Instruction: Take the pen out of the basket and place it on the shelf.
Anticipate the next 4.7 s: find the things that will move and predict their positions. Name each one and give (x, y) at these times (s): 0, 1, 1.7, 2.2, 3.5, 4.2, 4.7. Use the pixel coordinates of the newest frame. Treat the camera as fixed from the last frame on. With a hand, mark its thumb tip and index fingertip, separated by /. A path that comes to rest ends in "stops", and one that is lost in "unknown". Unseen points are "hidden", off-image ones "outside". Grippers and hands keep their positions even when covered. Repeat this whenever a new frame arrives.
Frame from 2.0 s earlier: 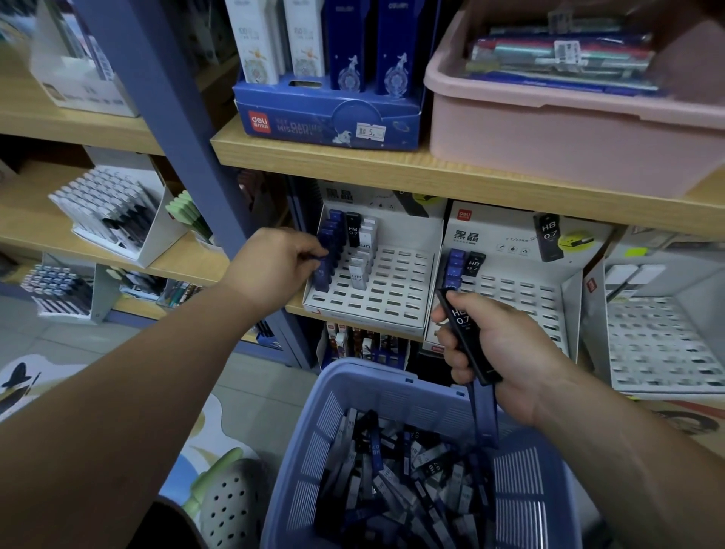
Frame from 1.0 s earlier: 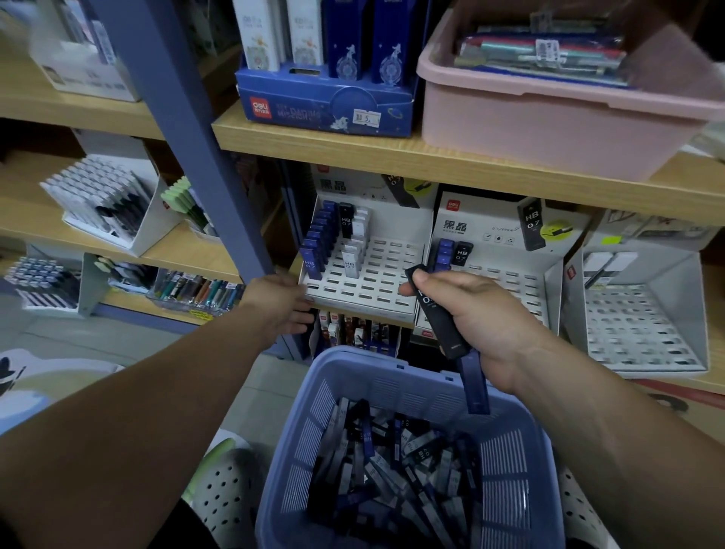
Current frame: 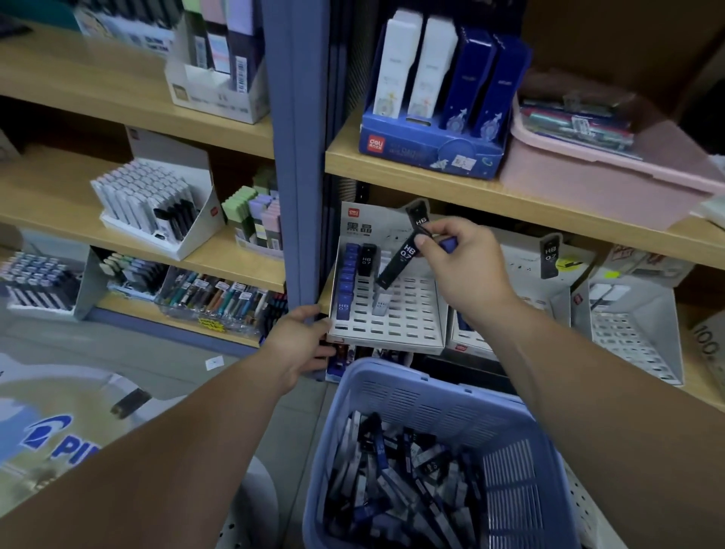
black pencil lead case: (402, 258) (369, 265) (365, 259) stops
blue pencil lead case: hidden hidden hidden (453, 327) (388, 267) (380, 259) (349, 302)
blue pencil lead case: (447, 245) hidden (435, 306) (474, 333) (297, 286) (298, 274) (293, 278)
left hand: (330, 318)/(322, 306) (328, 323)/(324, 311) (339, 319)/(331, 313) (457, 348)/(453, 347) (299, 296)/(301, 290) (300, 284)/(303, 284) (296, 285)/(301, 285)
right hand: (419, 233)/(417, 233) (375, 251)/(376, 247) (417, 242)/(410, 239) (474, 254)/(469, 246) (409, 255)/(407, 249) (390, 244)/(393, 234) (361, 291)/(357, 283)

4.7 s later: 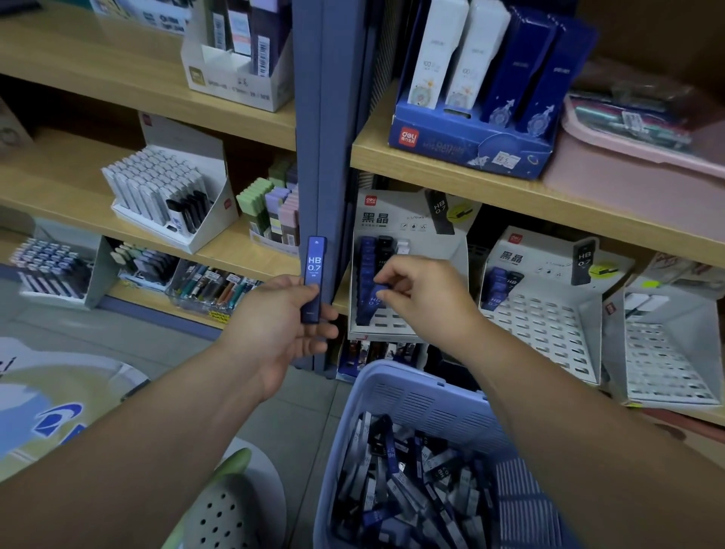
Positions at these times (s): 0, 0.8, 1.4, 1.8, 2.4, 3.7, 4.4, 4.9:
blue pencil lead case: (313, 280) (359, 287) (455, 260) (427, 246) (419, 249) (414, 255) (414, 255) hidden
left hand: (315, 287)/(319, 286) (352, 300)/(356, 302) (372, 271)/(363, 272) (376, 282)/(368, 271) (361, 275)/(360, 264) (364, 283)/(350, 278) (338, 460)/(349, 436) (340, 458)/(351, 431)
right hand: (382, 294)/(378, 285) (396, 254)/(390, 253) (484, 246)/(486, 241) (445, 233)/(441, 234) (434, 233)/(428, 228) (466, 298)/(465, 293) (453, 530)/(468, 519) (443, 531)/(473, 533)

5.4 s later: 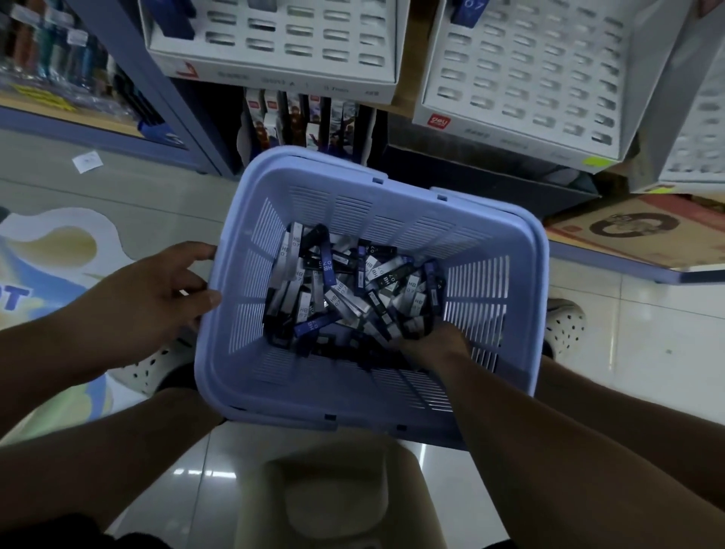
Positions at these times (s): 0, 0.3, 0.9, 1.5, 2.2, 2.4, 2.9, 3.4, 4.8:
bunch of pencil lead cases: hidden hidden hidden hidden hidden hidden (353, 330) (359, 321) (607, 264)
left hand: (232, 286)/(234, 247) (224, 290)/(236, 254) (244, 290)/(241, 252) (222, 291)/(235, 257) (221, 291)/(234, 258) (221, 289)/(231, 255) (221, 287)/(231, 255) (223, 289)/(233, 260) (533, 206)/(506, 195)
right hand: (391, 343)/(419, 337) (367, 342)/(413, 336) (363, 338)/(418, 302) (351, 331)/(383, 317) (327, 349)/(350, 328) (325, 355)/(344, 324) (334, 352)/(344, 325) (346, 342)/(349, 322) (526, 284)/(515, 210)

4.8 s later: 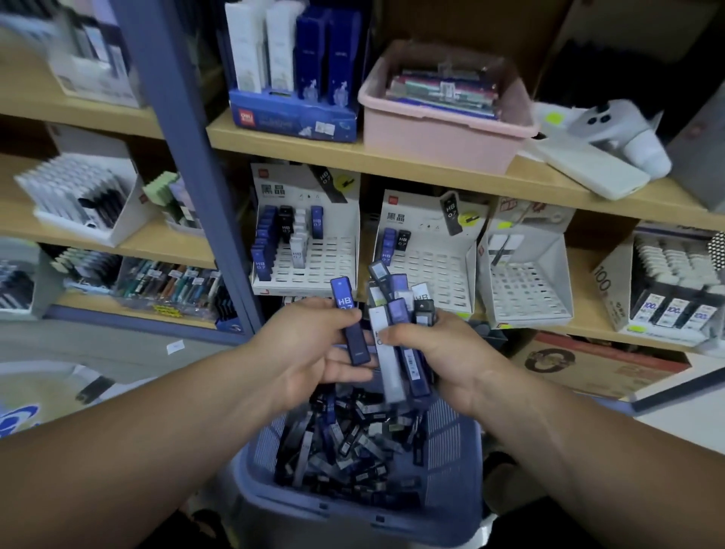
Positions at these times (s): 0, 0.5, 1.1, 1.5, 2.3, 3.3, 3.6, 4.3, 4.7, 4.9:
bunch of pencil lead cases: (406, 334) (391, 304) (374, 307) (403, 299) (432, 303) (483, 315) (500, 321) (482, 318) stops
blue pencil lead case: (350, 320) (344, 294) (301, 249) (305, 251) (369, 254) (407, 258) (385, 234) (400, 219) (411, 221) (411, 220)
black pencil lead case: (382, 281) (369, 263) (337, 271) (348, 271) (393, 285) (430, 287) (411, 262) (403, 243) stops
white pencil lead case: (386, 354) (377, 322) (366, 332) (393, 313) (417, 316) (463, 326) (481, 328) (467, 329) stops
clear lead case with white cap: hidden hidden hidden (379, 263) (415, 264) (468, 274) (485, 277) (467, 278) stops
left hand: (365, 314)/(364, 314) (356, 290)/(348, 288) (330, 248)/(323, 257) (336, 261)/(328, 264) (401, 269)/(393, 268) (428, 268)/(430, 264) (401, 254)/(396, 249) (397, 231)/(397, 224) (405, 231)/(406, 228) (406, 230)/(405, 228)
right hand: (379, 341)/(376, 321) (360, 309)/(363, 295) (351, 325)/(348, 309) (374, 303)/(379, 289) (405, 299)/(405, 285) (452, 309)/(453, 296) (471, 311)/(471, 301) (455, 312)/(457, 302) stops

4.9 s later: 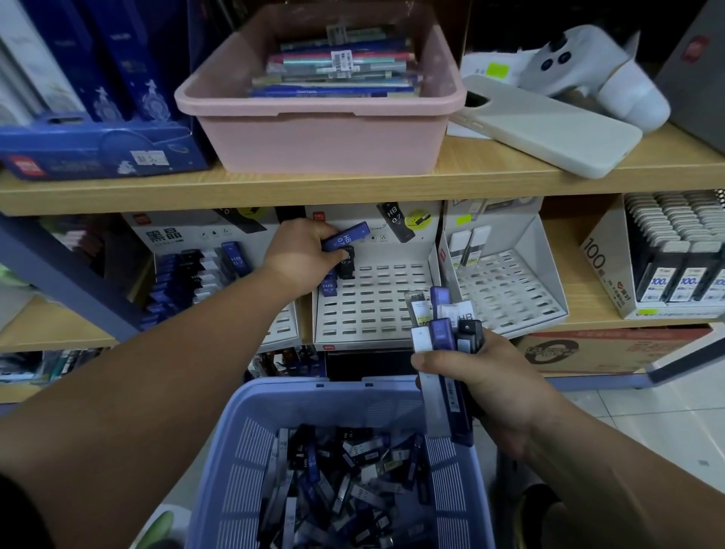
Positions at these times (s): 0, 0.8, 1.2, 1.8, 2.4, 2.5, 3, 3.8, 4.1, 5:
bunch of pencil lead cases: (447, 362) (437, 356) (387, 365) (308, 364) (333, 332) (333, 332) (336, 338) (334, 337) (339, 331) (318, 341)
blue pencil lead case: (346, 237) (298, 266) (216, 339) (169, 315) (226, 255) (230, 255) (235, 267) stops
white pencil lead case: (431, 381) (419, 378) (366, 391) (296, 386) (325, 354) (323, 355) (327, 361) (313, 352) (307, 344) (201, 335)
clear lead case with white cap: (419, 310) (410, 305) (354, 315) (275, 316) (304, 291) (303, 291) (305, 296) (310, 286) (318, 277) (291, 288)
left hand: (344, 248)/(343, 245) (289, 245)/(320, 263) (214, 326)/(234, 322) (164, 291)/(169, 292) (216, 248)/(209, 242) (220, 249)/(213, 245) (220, 257)/(225, 255) (309, 377)/(305, 327) (302, 370)/(311, 322) (197, 341)/(206, 289)
right hand: (413, 363)/(416, 344) (399, 359)/(402, 337) (342, 380)/(349, 353) (268, 373)/(277, 357) (298, 341)/(304, 322) (297, 341)/(301, 321) (301, 348)/(307, 330) (294, 337)/(306, 322) (301, 317)/(305, 308) (280, 339)/(294, 321)

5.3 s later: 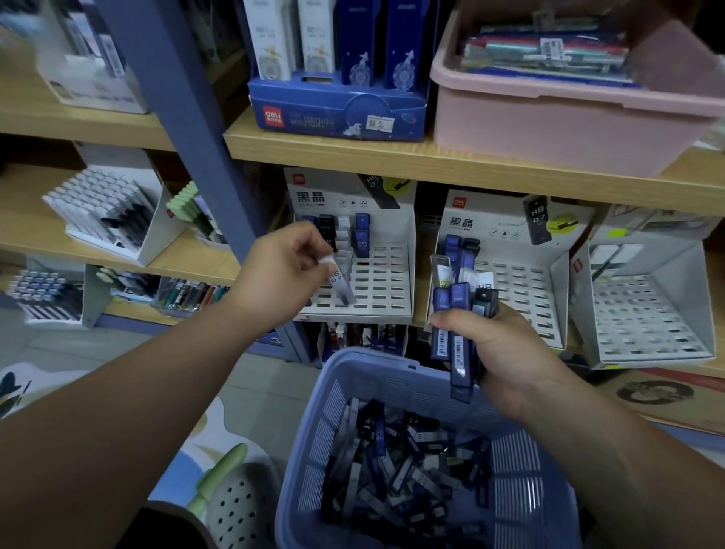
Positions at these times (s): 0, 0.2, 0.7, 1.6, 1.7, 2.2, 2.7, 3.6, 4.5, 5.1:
bunch of pencil lead cases: (462, 328) (468, 326) (473, 324) (484, 324) (500, 324) (617, 377) outside outside outside outside
clear lead case with white cap: (442, 272) (447, 270) (452, 268) (423, 300) (437, 309) (538, 399) (637, 360) (665, 262) (657, 261) (647, 268)
left hand: (329, 266)/(324, 259) (334, 270)/(331, 267) (332, 275)/(337, 271) (407, 286)/(408, 283) (417, 305)/(418, 293) (547, 394)/(582, 344) (641, 347)/(643, 300) (665, 244)/(669, 237) (669, 240)/(660, 230) (645, 255)/(647, 241)
right hand: (425, 320)/(433, 304) (432, 319)/(437, 302) (435, 319)/(439, 301) (448, 316)/(455, 307) (462, 317)/(470, 305) (569, 378)/(561, 345) outside outside outside outside

